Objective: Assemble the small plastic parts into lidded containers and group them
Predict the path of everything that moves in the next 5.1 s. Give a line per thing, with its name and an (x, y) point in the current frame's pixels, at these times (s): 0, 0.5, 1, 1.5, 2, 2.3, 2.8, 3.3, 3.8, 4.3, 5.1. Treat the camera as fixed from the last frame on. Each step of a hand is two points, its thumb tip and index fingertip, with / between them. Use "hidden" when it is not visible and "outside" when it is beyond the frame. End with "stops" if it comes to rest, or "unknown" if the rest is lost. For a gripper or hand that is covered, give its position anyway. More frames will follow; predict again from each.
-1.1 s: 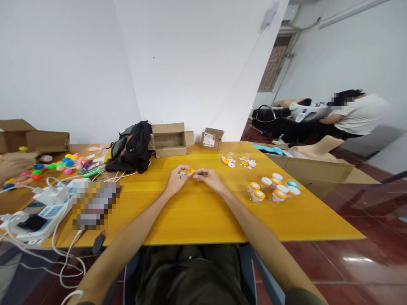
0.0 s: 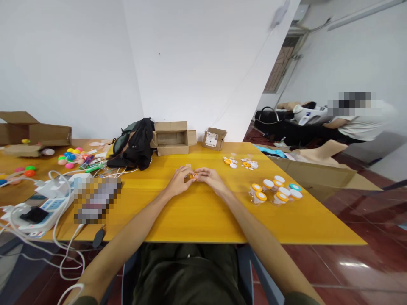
left hand: (194, 178)/(195, 178) (192, 175)/(193, 179) (183, 173)/(184, 174) (185, 176)/(188, 177) (190, 177)/(192, 180) (185, 173)/(189, 174) (184, 177)/(186, 177) (182, 178)/(184, 177) (180, 178)/(184, 178) (181, 175)/(186, 174) (180, 177)/(183, 179)
right hand: (193, 179)/(195, 173) (193, 179)/(194, 175) (195, 179)/(196, 175) (194, 178)/(196, 175) (193, 180)/(194, 177) (195, 178)/(196, 176) (197, 178)/(196, 175) (198, 178)/(196, 177) (198, 178)/(194, 178) (195, 177)/(191, 177) (190, 173)/(183, 175)

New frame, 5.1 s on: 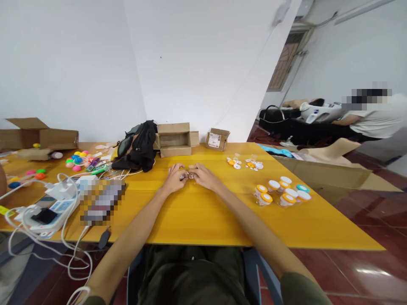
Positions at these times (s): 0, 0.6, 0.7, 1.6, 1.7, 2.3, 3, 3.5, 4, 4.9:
small white plastic insert: (184, 175) hidden hidden (182, 175) (182, 175) (183, 173) (192, 174) (196, 178) stops
left hand: (184, 179)/(187, 180) (183, 178)/(188, 180) (183, 178)/(187, 180) (182, 167)/(182, 168) (182, 167)/(183, 167) (183, 167)/(185, 168) (193, 174)/(196, 175) (195, 180)/(199, 181) (196, 180)/(200, 182) (194, 179)/(197, 180)
right hand: (193, 174)/(187, 176) (188, 174)/(184, 173) (188, 173)/(184, 173) (190, 173)/(187, 174) (190, 172)/(186, 174) (190, 172)/(185, 171) (198, 172)/(198, 174) (199, 182)/(198, 183) (199, 182)/(197, 184) (199, 187)/(198, 186)

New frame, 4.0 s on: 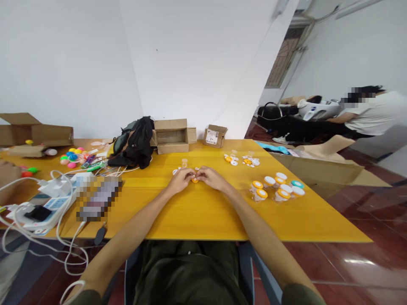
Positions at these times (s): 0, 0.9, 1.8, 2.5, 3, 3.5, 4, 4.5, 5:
orange round plastic base: (195, 180) (195, 181) (199, 188) (200, 188) (200, 188) (200, 188) (199, 187) (197, 188) (193, 186)
small white plastic insert: (193, 176) (192, 175) (197, 186) hidden hidden hidden hidden hidden hidden
left hand: (193, 177)/(197, 179) (191, 175)/(194, 176) (197, 187)/(199, 188) (197, 187)/(199, 189) (197, 187)/(200, 188) (196, 187)/(198, 189) (196, 185)/(197, 187) (196, 187)/(196, 188) (189, 179)/(191, 179)
right hand: (196, 179)/(194, 181) (196, 184)/(195, 183) (198, 191)/(200, 190) (199, 191)/(200, 190) (198, 192)/(200, 190) (198, 191)/(200, 190) (198, 191)/(200, 190) (197, 190)/(199, 189) (192, 190)/(194, 188)

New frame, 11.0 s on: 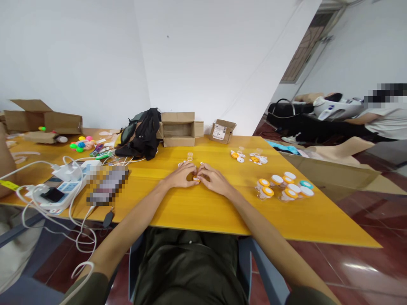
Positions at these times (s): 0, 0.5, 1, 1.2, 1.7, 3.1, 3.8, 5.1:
white round plastic lid: hidden hidden hidden hidden hidden (188, 169) (197, 176) (197, 177)
left hand: (198, 183)/(194, 179) (198, 183)/(194, 179) (198, 182)/(195, 178) (199, 182)/(195, 180) (198, 183)/(195, 180) (188, 172)/(187, 169) (197, 181)/(196, 176) (197, 182)/(195, 178)

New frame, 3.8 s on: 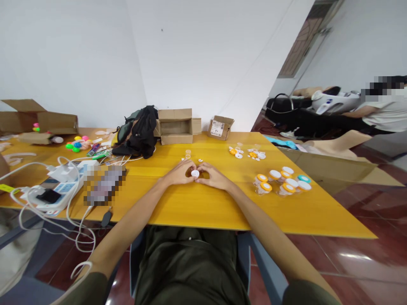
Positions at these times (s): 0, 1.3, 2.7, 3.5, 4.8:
left hand: (196, 178)/(194, 174) (196, 179)/(193, 175) (197, 178)/(193, 175) (182, 164)/(187, 164) (195, 165)/(193, 162)
right hand: (195, 181)/(195, 176) (193, 175)/(196, 175) (194, 175)/(195, 175) (198, 163)/(194, 163) (193, 164)/(193, 163)

